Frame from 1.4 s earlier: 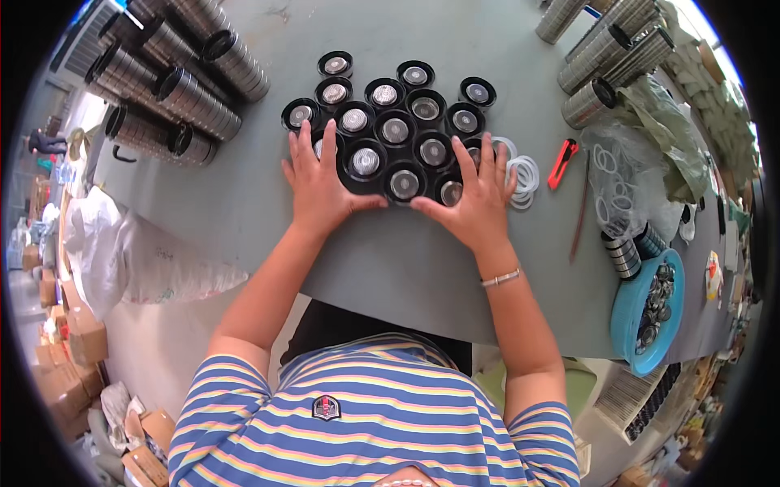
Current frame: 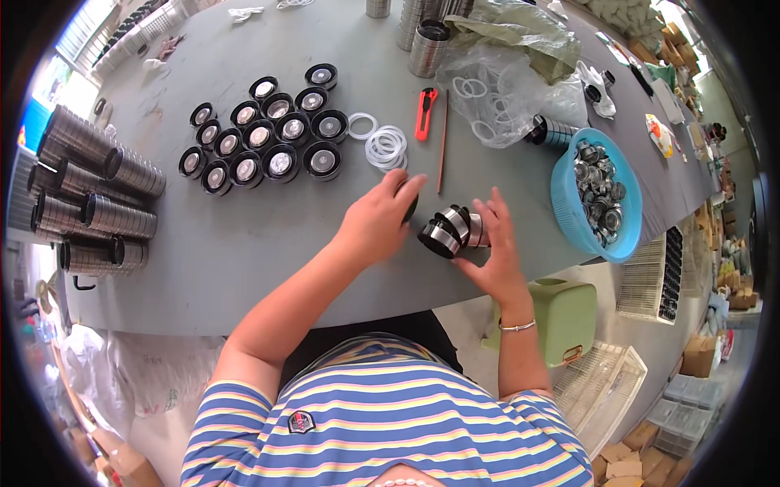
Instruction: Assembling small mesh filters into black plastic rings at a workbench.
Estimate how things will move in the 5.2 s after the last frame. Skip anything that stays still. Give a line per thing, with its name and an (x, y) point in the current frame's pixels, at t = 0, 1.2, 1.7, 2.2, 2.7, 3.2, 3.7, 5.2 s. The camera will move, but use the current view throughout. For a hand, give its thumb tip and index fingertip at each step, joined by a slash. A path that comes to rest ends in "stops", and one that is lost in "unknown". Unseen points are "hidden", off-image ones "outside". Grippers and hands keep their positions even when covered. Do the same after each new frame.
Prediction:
black ring with steel band: (411, 207) (322, 273) (319, 260) (351, 290) (364, 278) (347, 242) (342, 244) (343, 257)
left hand: (403, 229)/(422, 184) (342, 291)/(330, 245) (340, 281)/(316, 240) (332, 269)/(358, 286) (384, 299)/(374, 242) (367, 258)/(353, 210) (374, 259)/(345, 214) (377, 267)/(347, 225)
right hand: (457, 260)/(473, 203) (380, 259)/(372, 214) (354, 260)/(326, 240) (342, 281)/(349, 246) (341, 289)/(345, 240) (579, 194)/(594, 167) (574, 210)/(580, 193) (423, 226)/(427, 220)

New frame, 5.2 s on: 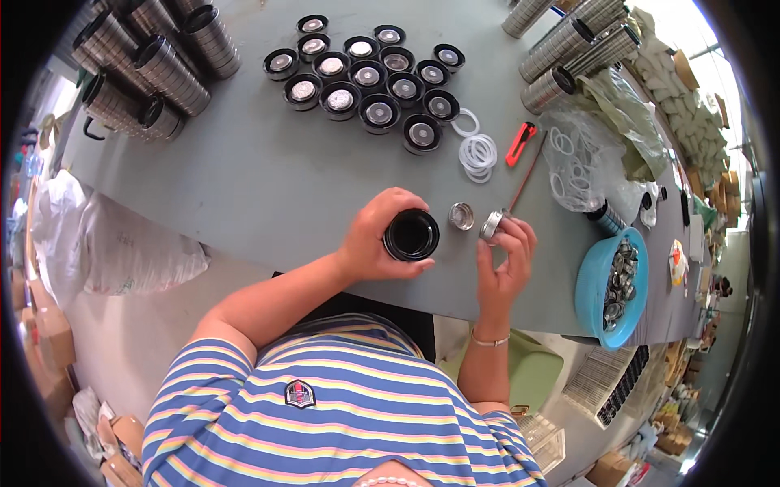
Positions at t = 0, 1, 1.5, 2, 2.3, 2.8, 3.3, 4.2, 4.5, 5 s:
black ring with steel band: (412, 235) (363, 189) (343, 162) (326, 141) stops
black ring with steel band: hidden (404, 238) (404, 238) (404, 238) (402, 225) (251, 162) (272, 167) (258, 165) stops
black ring with steel band: hidden hidden hidden hidden hidden (400, 233) (400, 233) (399, 162) (384, 149) (352, 190)
small mesh filter: (492, 226) (362, 193) (342, 164) (326, 141) stops
small mesh filter: hidden (485, 223) (403, 233) (397, 238) (391, 224) hidden hidden (258, 165) stops
small mesh filter: (461, 215) (461, 215) (461, 215) (461, 215) (443, 212) (400, 235) (400, 233) (342, 201) (323, 191) (323, 191)
small mesh filter: hidden hidden hidden (480, 227) (480, 227) (480, 227) (480, 227) (480, 227) (480, 231) (384, 223)
left hand: (429, 258)/(423, 205) (398, 217)/(380, 158) (295, 163)/(323, 123) (369, 228)/(396, 173) (408, 262)/(410, 191) (286, 168)/(233, 132) (302, 153)/(253, 122) (386, 244)/(374, 194) (389, 198)/(375, 168) (341, 179)/(343, 184)
right hand: (482, 240)/(491, 237) (481, 236)/(486, 223) (424, 252)/(425, 246) (403, 267)/(413, 237) (438, 238)/(444, 222) (397, 260)/(404, 238) (393, 261)/(400, 240) (467, 240)/(470, 230) (478, 251)/(482, 244) (381, 256)/(390, 234)

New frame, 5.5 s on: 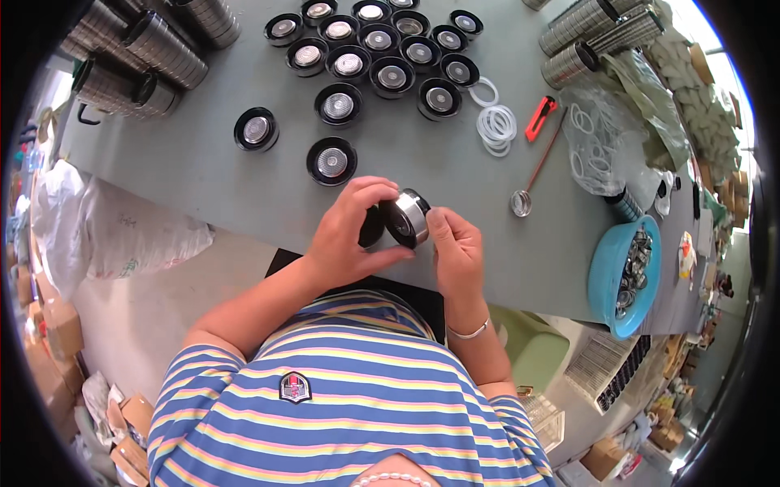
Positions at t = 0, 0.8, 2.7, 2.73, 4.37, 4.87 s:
black ring with steel band: (331, 161) (331, 161) (329, 71) (329, 73) (350, 75) (350, 75)
black ring with steel band: (406, 217) (487, 216) (424, 67) (423, 68) (434, 70) (434, 70)
black ring with steel band: (370, 226) (379, 219) (414, 102) (414, 103) (429, 112) (429, 112)
small mesh filter: (442, 205) (487, 216) hidden hidden hidden hidden
small mesh filter: (520, 203) (544, 201) (413, 100) (414, 100) hidden hidden
short stack of rings: (568, 65) (568, 65) (568, 65) (568, 65) (401, 220) (390, 222)
black ring with steel band: hidden hidden hidden hidden (559, 85) (534, 93)
left hand: (407, 250)/(396, 190) (389, 253)/(380, 187) (371, 105)/(329, 44) (367, 109)/(323, 47) (446, 248)/(452, 210) (439, 250)/(443, 206)
right hand: (428, 217)/(418, 213) (524, 217)/(530, 210) (389, 123)/(436, 64) (397, 125)/(443, 69) (508, 141)/(517, 122) (521, 109)/(557, 82)

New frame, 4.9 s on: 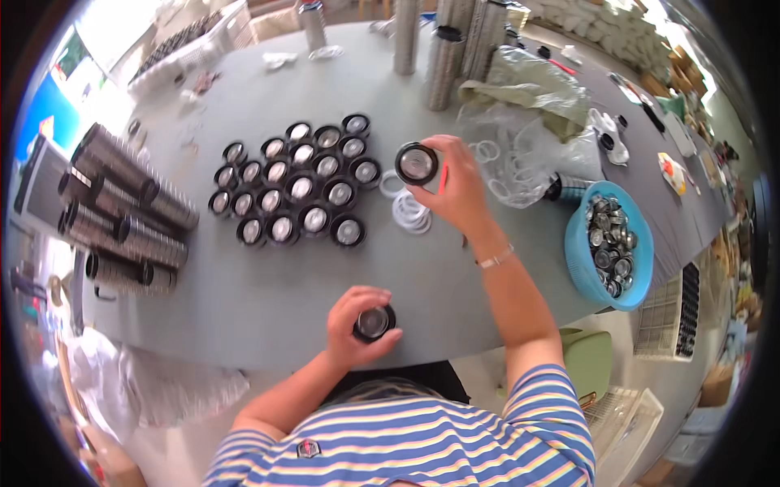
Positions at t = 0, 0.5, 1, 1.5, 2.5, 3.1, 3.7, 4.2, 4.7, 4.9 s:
short stack of rings: (373, 321) (378, 316) (328, 299) (340, 299) (318, 285) (307, 287) (333, 288) (311, 286) stops
black ring with steel band: (417, 163) (416, 255) (415, 257) (417, 258) (415, 255) (438, 284) (329, 282) (311, 283) stops
black ring with steel band: hidden hidden (360, 324) (360, 324) (360, 324) (360, 324) (360, 324) (378, 324) (358, 321) (350, 321)
left hand: (398, 331)/(381, 298) (411, 338)/(383, 287) (329, 314)/(327, 263) (365, 326)/(339, 266) (337, 297)/(315, 262) (309, 299)/(307, 258) (361, 302)/(314, 245) (330, 312)/(265, 258) (316, 314)/(263, 268) (342, 317)/(290, 261)
right hand: (415, 183)/(426, 142) (412, 282)/(422, 226) (416, 275)/(420, 233) (416, 276)/(422, 234) (417, 276)/(423, 229) (462, 301)/(426, 242) (334, 304)/(315, 261) (385, 347)/(385, 299) (411, 310)/(363, 297) (416, 296)/(354, 293)

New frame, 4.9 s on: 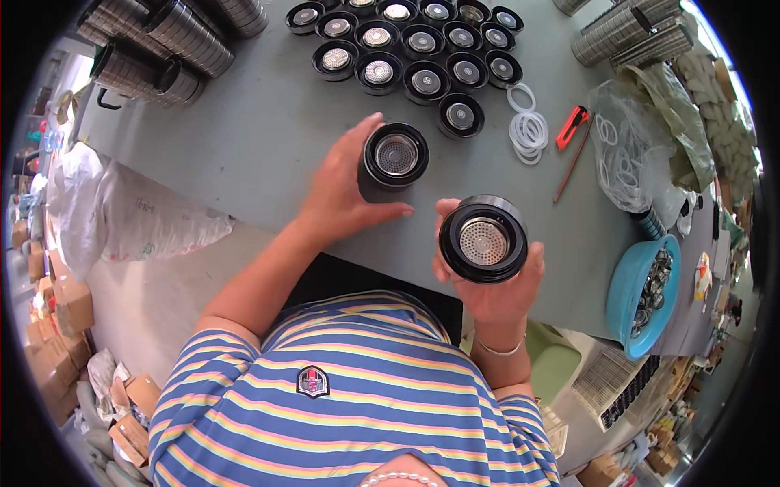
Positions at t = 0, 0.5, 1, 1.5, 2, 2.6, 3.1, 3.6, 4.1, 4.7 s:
short stack of rings: (395, 157) (382, 164) (254, 126) (140, 66) stops
black ring with steel band: (483, 240) (385, 149) (260, 109) (148, 45) (150, 48) hidden hidden hidden hidden hidden
tall stack of rings: hidden (610, 32) (610, 32) (610, 32) (610, 32) (610, 32) (610, 37) (590, 68) (502, 251) (597, 301)
black ring with steel band: hidden hidden hidden hidden hidden (637, 15) (633, 21) (626, 43) (597, 265) (698, 349)
left hand: (404, 208)/(377, 115) (399, 186)/(389, 133) (299, 154)/(266, 132) (192, 70)/(160, 79) (215, 92)/(180, 97) (260, 160)/(238, 138) (286, 185)/(283, 174) (310, 174)/(290, 144) (483, 307)/(514, 202) (455, 306)/(461, 184)
right hand: (544, 245)/(453, 193) (391, 179)/(405, 103) (381, 201)/(403, 135) (377, 203)/(379, 179) (377, 204)/(377, 183) (548, 80)/(565, 73) (567, 48)/(595, 58) (531, 109)/(555, 100) (458, 253)/(488, 214) (616, 274)/(634, 253)

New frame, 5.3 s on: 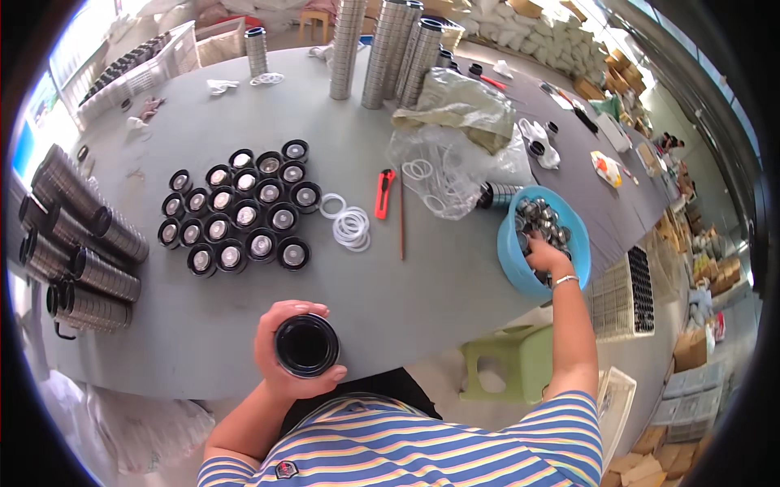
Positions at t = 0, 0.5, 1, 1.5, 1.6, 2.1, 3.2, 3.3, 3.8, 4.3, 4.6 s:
tall stack of rings: (306, 345) (306, 347) (300, 351) (301, 347) (302, 345) (305, 346) (302, 344) (312, 347) (294, 344) (306, 347) (291, 351)
handful of mesh filters: hidden (537, 234) (500, 244) (389, 256) (384, 255) (377, 266) stops
small mesh filter: hidden hidden hidden (389, 258) (381, 260) (371, 275) (308, 339) (318, 341) (306, 335) (311, 340) (249, 331)
black ring with steel band: (306, 345) (294, 359) (254, 362) (217, 351) (221, 347) (226, 345) (239, 353) (250, 360) (215, 374) (231, 363) (211, 343)
left hand: (348, 370)/(300, 309) (349, 369)/(304, 307) (350, 372)/(304, 310) (360, 371)/(314, 305) (361, 372)/(314, 305) (362, 371)/(313, 305) (363, 363)/(305, 303) (366, 363)/(309, 303) (329, 376)/(294, 292) (341, 381)/(308, 302) (264, 368)/(214, 275)
right hand: (517, 263)/(516, 240) (529, 254)/(531, 239) (500, 263)/(506, 249) (397, 271)/(399, 264) (392, 271)/(392, 265) (378, 292)/(374, 284) (321, 396)/(321, 346) (322, 397)/(327, 346) (381, 349)/(367, 318) (318, 407)/(322, 342) (370, 304)/(374, 274)

